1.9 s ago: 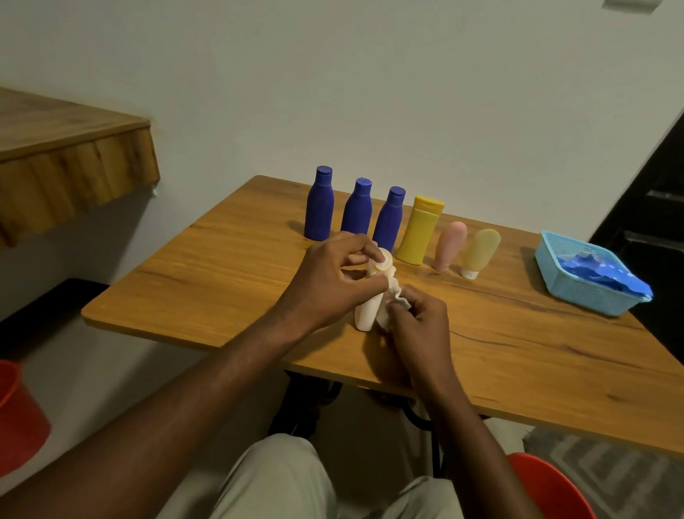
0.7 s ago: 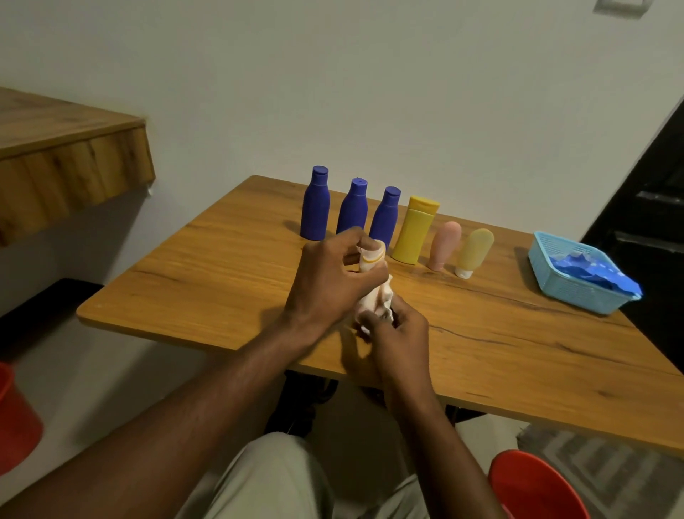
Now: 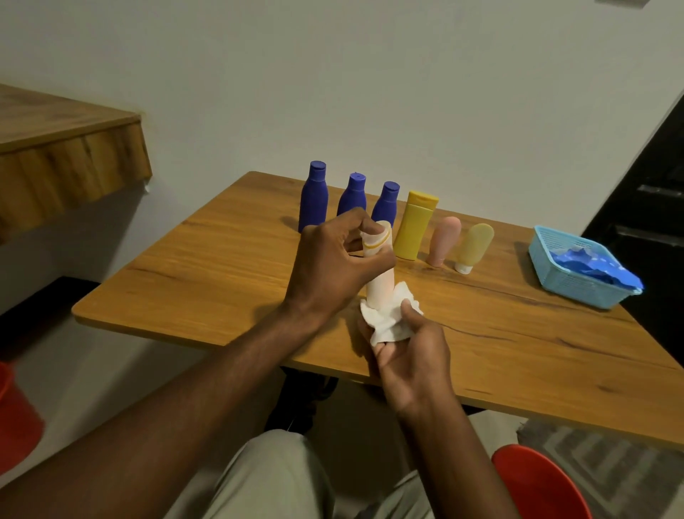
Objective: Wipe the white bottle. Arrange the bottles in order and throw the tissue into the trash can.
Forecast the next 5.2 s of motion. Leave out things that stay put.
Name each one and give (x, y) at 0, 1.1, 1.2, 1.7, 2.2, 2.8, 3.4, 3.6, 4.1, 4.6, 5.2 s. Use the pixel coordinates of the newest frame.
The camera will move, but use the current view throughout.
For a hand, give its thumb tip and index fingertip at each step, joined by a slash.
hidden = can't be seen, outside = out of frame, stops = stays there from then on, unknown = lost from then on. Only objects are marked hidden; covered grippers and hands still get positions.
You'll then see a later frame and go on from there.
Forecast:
white bottle: (379, 268) (341, 270) (342, 271) (305, 226) (268, 187) (269, 201) (271, 198) stops
white tissue: (389, 318) (379, 265) (380, 265) (343, 211) hidden hidden hidden hidden (361, 255) (395, 303) (410, 303)
left hand: (389, 249)/(375, 229) (353, 261)/(344, 210) (347, 262)/(336, 209) (298, 216)/(288, 171) (258, 173)/(254, 138) (263, 187)/(260, 157) (266, 189)/(261, 151) (266, 186)/(266, 143) (353, 242)/(360, 229) (393, 289)/(401, 286) (396, 266)/(414, 262)
right hand: (395, 303)/(388, 300) (355, 260)/(360, 232) (350, 260)/(357, 231) (313, 208)/(312, 177) (272, 161)/(268, 146) (268, 178)/(267, 163) (268, 175)/(274, 170) (284, 181)/(276, 174) (361, 251)/(351, 241) (406, 296)/(401, 293) (436, 286)/(430, 281)

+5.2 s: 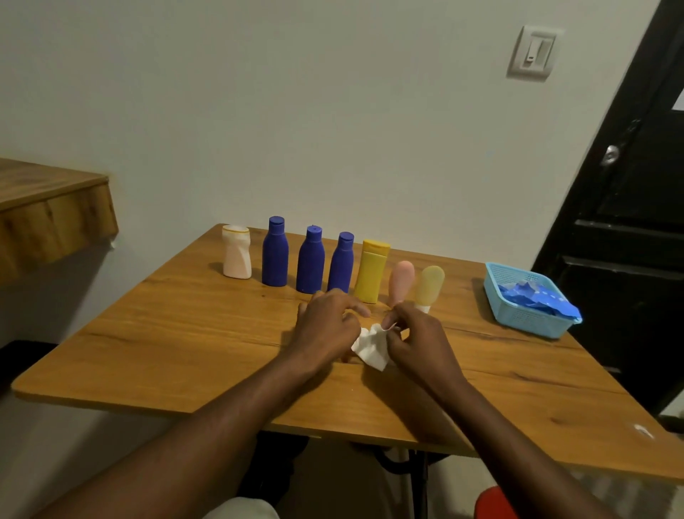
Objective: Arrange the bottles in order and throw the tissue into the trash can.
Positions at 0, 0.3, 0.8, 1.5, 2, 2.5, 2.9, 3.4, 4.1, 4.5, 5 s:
white bottle: (236, 251) (236, 251) (236, 251) (236, 251) (235, 250) (234, 229) (244, 223) (244, 222) (237, 217) stops
tall blue bottle: (275, 254) (275, 254) (275, 254) (275, 254) (275, 254) (275, 254) (275, 254) (275, 254) (275, 254) (273, 253) (275, 219)
left hand: (351, 313)/(368, 308) (393, 299)/(400, 295) (343, 274)/(342, 262) (218, 237)/(211, 210) (234, 263)/(219, 236) (230, 240)/(223, 224) (235, 229)/(232, 216) (234, 232)/(227, 217) (233, 245)/(241, 229) (269, 276)/(262, 254) (265, 248)/(260, 230)
right hand: (390, 331)/(383, 326) (400, 316)/(397, 315) (354, 294)/(357, 294) (234, 214)/(231, 204) (225, 233)/(226, 219) (226, 212)/(231, 204) (236, 210)/(239, 203) (230, 209)/(235, 197) (250, 199)/(256, 200) (269, 231)/(264, 221) (275, 195)/(281, 186)

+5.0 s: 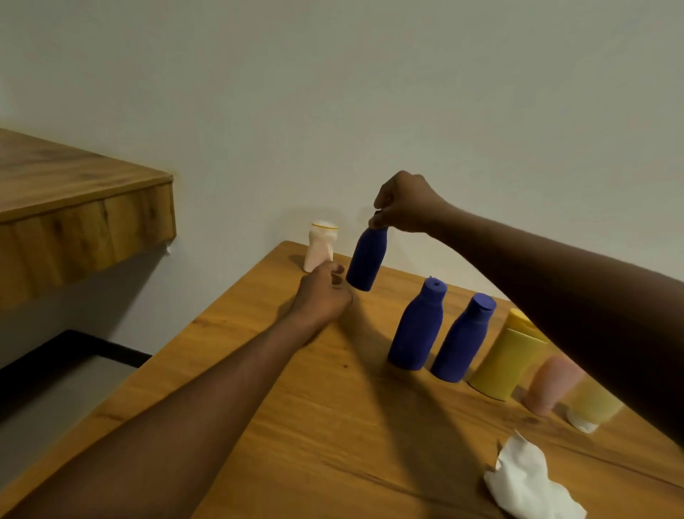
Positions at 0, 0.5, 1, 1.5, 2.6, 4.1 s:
medium blue bottle: (418, 326) (418, 326) (418, 326) (418, 326) (418, 326) (390, 262)
left hand: (350, 293)/(345, 265) (350, 292)/(349, 269) (336, 274)/(333, 255) (327, 259)/(310, 238) (388, 321)/(387, 276) (392, 311)/(375, 281)
right hand: (373, 223)/(381, 211) (364, 226)/(368, 217) (358, 218)/(363, 204) (325, 224)/(318, 214) (409, 252)/(410, 254) (393, 234)/(398, 226)

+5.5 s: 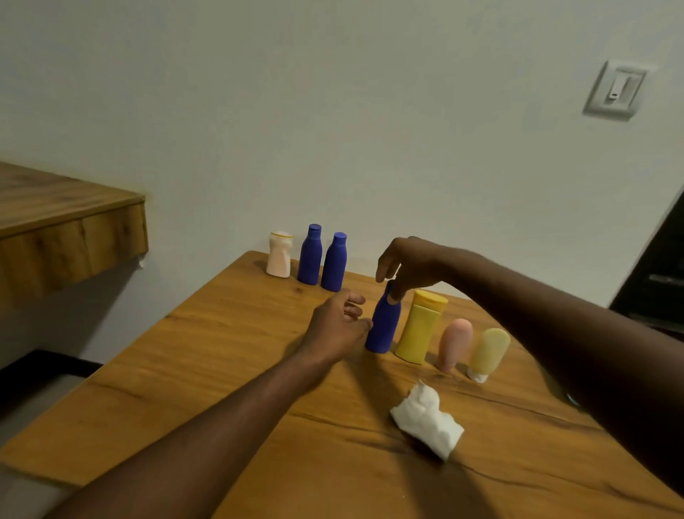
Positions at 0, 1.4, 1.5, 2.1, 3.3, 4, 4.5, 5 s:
small blue bottle: (385, 319) (357, 267) stops
yellow bottle: (420, 326) (420, 326) (420, 326) (420, 326) (420, 326) (406, 296) (387, 273) (385, 273)
left hand: (370, 320)/(363, 297) (352, 302)/(345, 281) (353, 303)/(345, 281) (354, 303)/(347, 283) (376, 327)/(383, 312) (395, 320)/(391, 302) (378, 307)/(378, 286) (380, 308)/(376, 282)
right hand: (390, 299)/(379, 280) (361, 250)/(357, 226) (361, 250)/(357, 225) (362, 249)/(358, 225) (403, 297)/(401, 278) (411, 276)/(404, 266) (392, 253)/(385, 243) (391, 252)/(383, 242)

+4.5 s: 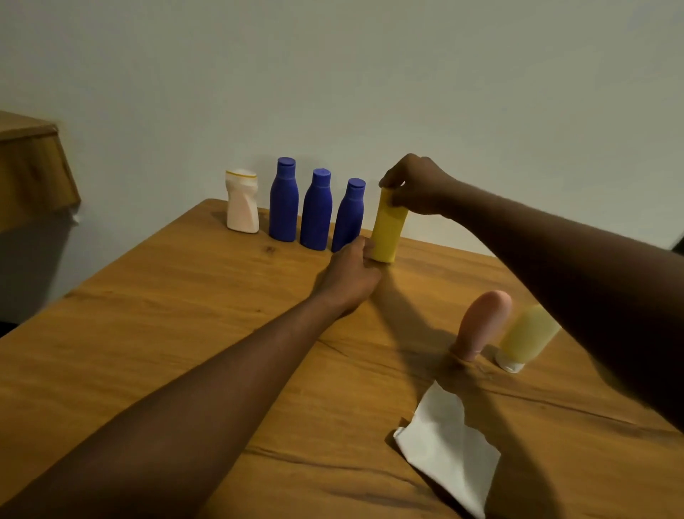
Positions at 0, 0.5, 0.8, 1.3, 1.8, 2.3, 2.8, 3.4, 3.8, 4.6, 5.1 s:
pink squeeze bottle: (482, 324) (482, 324) (482, 324) (482, 324) (482, 324) (474, 308) (420, 235) (413, 238) stops
pale yellow squeeze bottle: (528, 336) (528, 336) (528, 336) (528, 336) (528, 336) (528, 336) (528, 336) (528, 336) (528, 336) (529, 337) (498, 291)
left hand: (376, 271)/(375, 242) (379, 272)/(373, 236) (379, 272)/(371, 236) (380, 270)/(372, 237) (464, 326)/(471, 287) (462, 333)/(461, 298) (421, 268)/(416, 254) (404, 273)/(410, 253) (403, 273)/(408, 247) (485, 343)/(495, 304) (474, 319)/(476, 287)
right hand: (396, 195)/(386, 182) (394, 195)/(383, 181) (393, 195)/(383, 180) (411, 193)/(401, 165) (496, 306)/(470, 275) (494, 277)/(472, 267) (435, 213)/(426, 201) (420, 218)/(413, 197) (418, 223)/(416, 178) (547, 340)/(518, 295) (510, 290)/(495, 257)

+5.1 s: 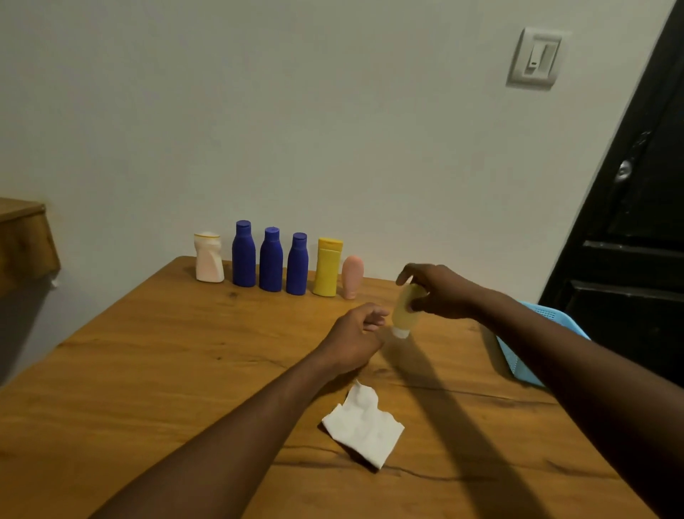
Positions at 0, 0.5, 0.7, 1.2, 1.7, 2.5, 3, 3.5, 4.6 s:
pale yellow squeeze bottle: (407, 309) (379, 278) (376, 278) (377, 280) (377, 280) (377, 280) (377, 280) (377, 280) hidden
white tissue: (363, 426) (363, 426) (363, 426) (363, 426) (363, 426) (433, 432) outside outside outside
left hand: (386, 331)/(388, 307) (369, 311)/(370, 290) (371, 319)/(369, 291) (372, 317)/(369, 288) (354, 344)/(351, 332) (426, 410)/(432, 401) outside outside outside
right hand: (411, 306)/(400, 284) (382, 278)/(380, 256) (378, 278)/(376, 251) (377, 282)/(387, 239) (369, 364)/(369, 355) (448, 435)/(428, 420) outside outside outside

